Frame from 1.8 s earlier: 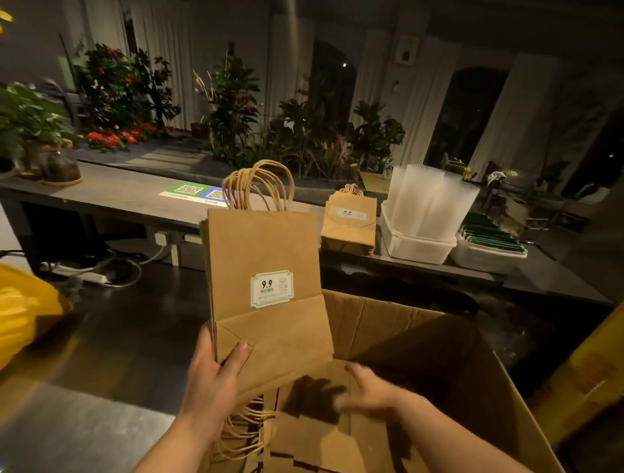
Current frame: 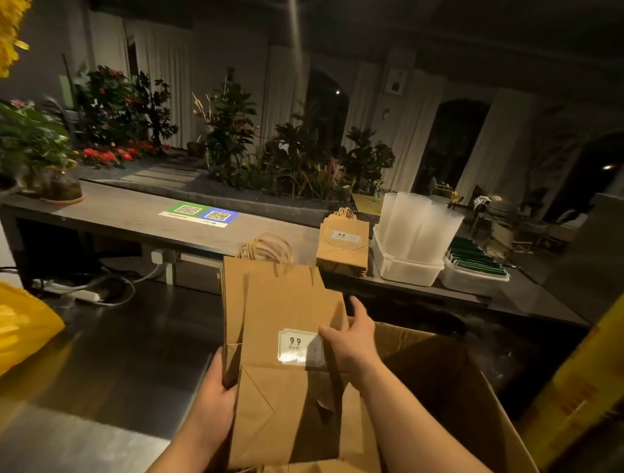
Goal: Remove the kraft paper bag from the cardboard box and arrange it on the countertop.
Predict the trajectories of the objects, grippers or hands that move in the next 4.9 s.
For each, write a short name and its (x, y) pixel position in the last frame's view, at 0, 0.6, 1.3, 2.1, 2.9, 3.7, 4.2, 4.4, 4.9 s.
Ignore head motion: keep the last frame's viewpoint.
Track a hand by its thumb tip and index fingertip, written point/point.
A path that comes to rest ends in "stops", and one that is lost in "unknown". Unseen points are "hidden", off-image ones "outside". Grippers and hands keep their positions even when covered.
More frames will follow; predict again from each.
stack of kraft paper bags: (273, 336) (302, 367) (285, 331) (284, 331) (223, 380) (215, 399) (219, 287) (209, 320) (197, 325)
kraft paper bag: (291, 369) (307, 372) hidden hidden hidden hidden hidden hidden hidden
kraft paper bag: hidden hidden (327, 443) (357, 407) (277, 393) hidden hidden hidden hidden
left hand: (263, 367)/(256, 336) (281, 387)/(273, 356) (257, 372)/(248, 344) (259, 373)/(249, 345) (190, 393)/(196, 358) (160, 410)/(163, 414) (170, 309)/(167, 281) (166, 343)/(158, 317) (151, 386)/(146, 356)
right hand: (318, 325)/(348, 300) (331, 331)/(343, 348) (347, 442)/(352, 405) (381, 407)/(368, 400) (236, 341)/(213, 323) (262, 387)/(262, 409) (276, 296)/(276, 279) (266, 327)/(266, 314) (257, 342)/(266, 319)

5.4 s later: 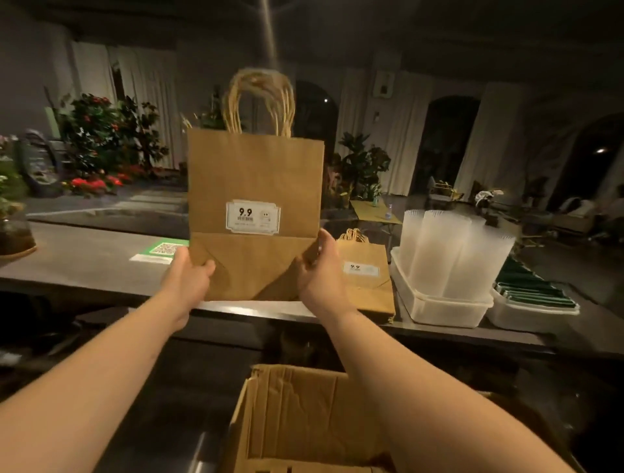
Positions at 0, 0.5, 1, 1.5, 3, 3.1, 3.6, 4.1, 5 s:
stack of kraft paper bags: (253, 216) (263, 270) stops
stack of kraft paper bags: hidden hidden outside outside (294, 429) (292, 429) (263, 423) outside (284, 442)
kraft paper bag: hidden hidden hidden hidden outside outside (446, 471) (340, 468) hidden
left hand: (212, 261)/(213, 251) (225, 276)/(220, 276) (264, 275)/(256, 267) outside (258, 472)/(259, 446) (258, 470)/(259, 445) (247, 465)/(230, 434) outside/(284, 449) (250, 468)/(237, 436)
right hand: (292, 252)/(310, 225) (280, 307)/(292, 283) (346, 374)/(346, 348) outside/(378, 462) outside outside (503, 462)/(482, 427) (388, 456)/(386, 429) outside

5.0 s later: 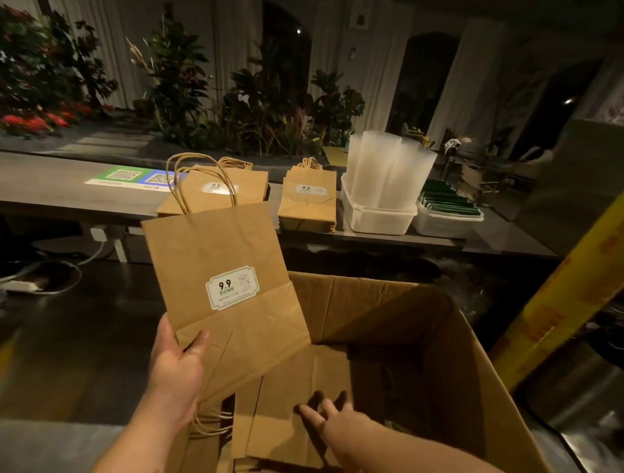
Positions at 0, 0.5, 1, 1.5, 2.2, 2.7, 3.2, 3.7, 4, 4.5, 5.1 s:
stack of kraft paper bags: (229, 295) (239, 306) (259, 342) (228, 311) (232, 314) (258, 297) (266, 356) (259, 321) (235, 312) (245, 323) (273, 353)
kraft paper bag: (297, 410) (318, 345) (288, 345) hidden hidden hidden hidden hidden hidden hidden hidden
kraft paper bag: hidden (295, 415) (295, 415) (295, 415) (309, 410) (310, 369) (288, 365) hidden hidden hidden hidden
kraft paper bag: hidden hidden hidden hidden hidden hidden hidden (307, 422) (307, 422) (309, 359) (285, 362)
left hand: (208, 325)/(194, 298) (218, 329)/(212, 299) (249, 354)/(234, 316) (210, 327)/(195, 305) (212, 332)/(195, 301) (251, 347)/(235, 308) (274, 372)/(246, 320) (227, 342)/(216, 306) (215, 334)/(202, 305) (224, 339)/(204, 302) (246, 355)/(231, 314)
right hand: (343, 458)/(300, 407) (329, 326)/(318, 324) (224, 309)/(229, 301) (312, 383)/(311, 358) (337, 406)/(331, 399) (276, 326)/(276, 321) (232, 326)/(232, 321) (327, 372)/(332, 360) (343, 450)/(314, 402) (332, 336)/(320, 330) (234, 330)/(218, 317)

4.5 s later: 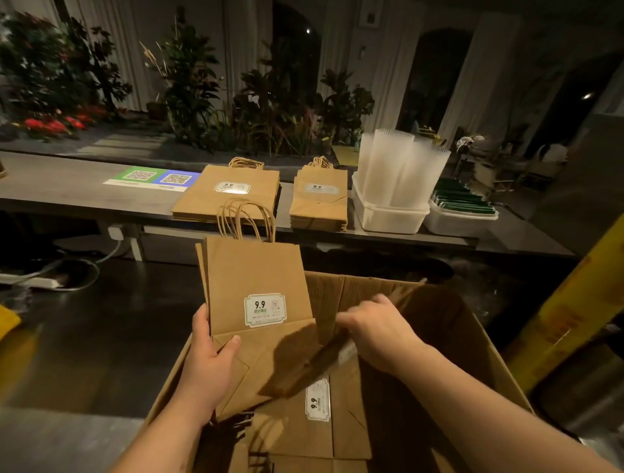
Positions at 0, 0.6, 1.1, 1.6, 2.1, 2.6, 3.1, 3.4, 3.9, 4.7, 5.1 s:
stack of kraft paper bags: (258, 320) (289, 348) (254, 305) (250, 308) (250, 297) (295, 324) (308, 309) (218, 238) (203, 253) (233, 272) (227, 273)
kraft paper bag: (322, 356) (298, 358) hidden hidden hidden hidden hidden hidden hidden hidden hidden
kraft paper bag: (312, 414) (312, 414) (312, 414) (307, 400) (388, 371) (321, 345) (316, 315) hidden hidden hidden hidden
kraft paper bag: hidden hidden hidden hidden (303, 406) (303, 406) (303, 406) (303, 406) (303, 406) (303, 406) (344, 378)
left hand: (238, 335)/(218, 299) (260, 351)/(244, 311) (234, 331)/(216, 304) (233, 332)/(215, 305) (235, 321)/(212, 292) (284, 338)/(278, 320) (253, 297)/(260, 281) (169, 271)/(146, 233) (164, 292)/(130, 257) (204, 327)/(184, 293) (205, 325)/(178, 291)
right hand: (344, 334)/(332, 328) (248, 327)/(232, 313) (341, 431)/(329, 381) (345, 418)/(339, 407) (399, 363)/(387, 349) (307, 332)/(299, 306) (341, 314)/(348, 302) (265, 259)/(285, 237) (256, 274)/(265, 258) (320, 391)/(323, 343) (367, 340)/(357, 317)

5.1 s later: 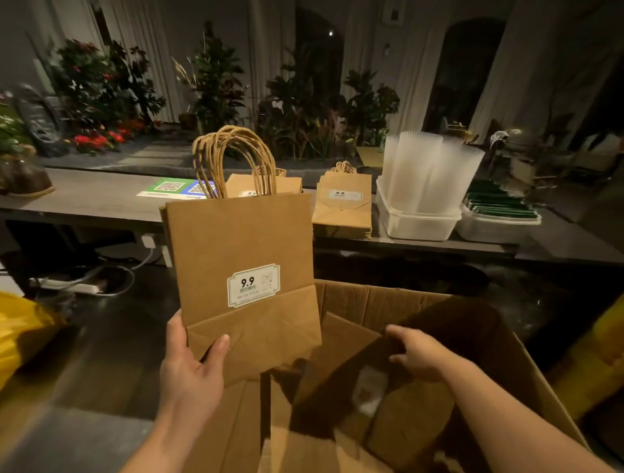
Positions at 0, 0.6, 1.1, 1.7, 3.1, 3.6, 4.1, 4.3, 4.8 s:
stack of kraft paper bags: (249, 285) (220, 278) (271, 296) (263, 291) hidden (277, 304) (285, 307) (279, 298) (261, 294)
kraft paper bag: (371, 395) (321, 286) (273, 300) hidden hidden hidden hidden hidden hidden
kraft paper bag: hidden (333, 426) (333, 426) (333, 426) (250, 331) (278, 310) (284, 310) hidden hidden
left hand: (227, 337)/(201, 303) (241, 332)/(209, 299) (224, 321)/(218, 296) (230, 346)/(213, 312) unknown
right hand: (396, 354)/(384, 328) (367, 279)/(358, 263) (323, 288)/(331, 273) (378, 419)/(380, 375) (329, 307)/(317, 294) (315, 316)/(343, 274) (320, 310)/(340, 278) (318, 300)/(333, 270) (361, 460)/(329, 407)

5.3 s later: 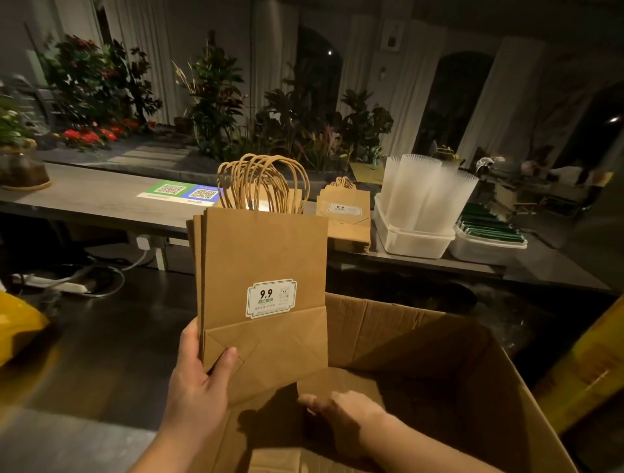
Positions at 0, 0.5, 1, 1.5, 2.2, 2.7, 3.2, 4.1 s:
stack of kraft paper bags: (261, 300) (238, 296) (234, 304) (238, 308) (257, 306) (238, 292) (208, 293) (228, 176)
kraft paper bag: (336, 410) (413, 389) (413, 262) (284, 309) (261, 333) (223, 298) hidden hidden
left hand: (236, 347)/(219, 314) (222, 338)/(194, 309) (220, 350)/(182, 322) (245, 351)/(210, 314) (231, 361)/(210, 318) (159, 315)/(170, 293) (149, 330)/(123, 301) (177, 234)/(160, 216)
right hand: (337, 429)/(298, 396) (422, 326)/(403, 311) (488, 233)/(464, 206) (323, 355)/(336, 359) (300, 313)/(343, 276) (273, 307)/(290, 285) (241, 320)/(258, 295) (267, 230)/(281, 201)

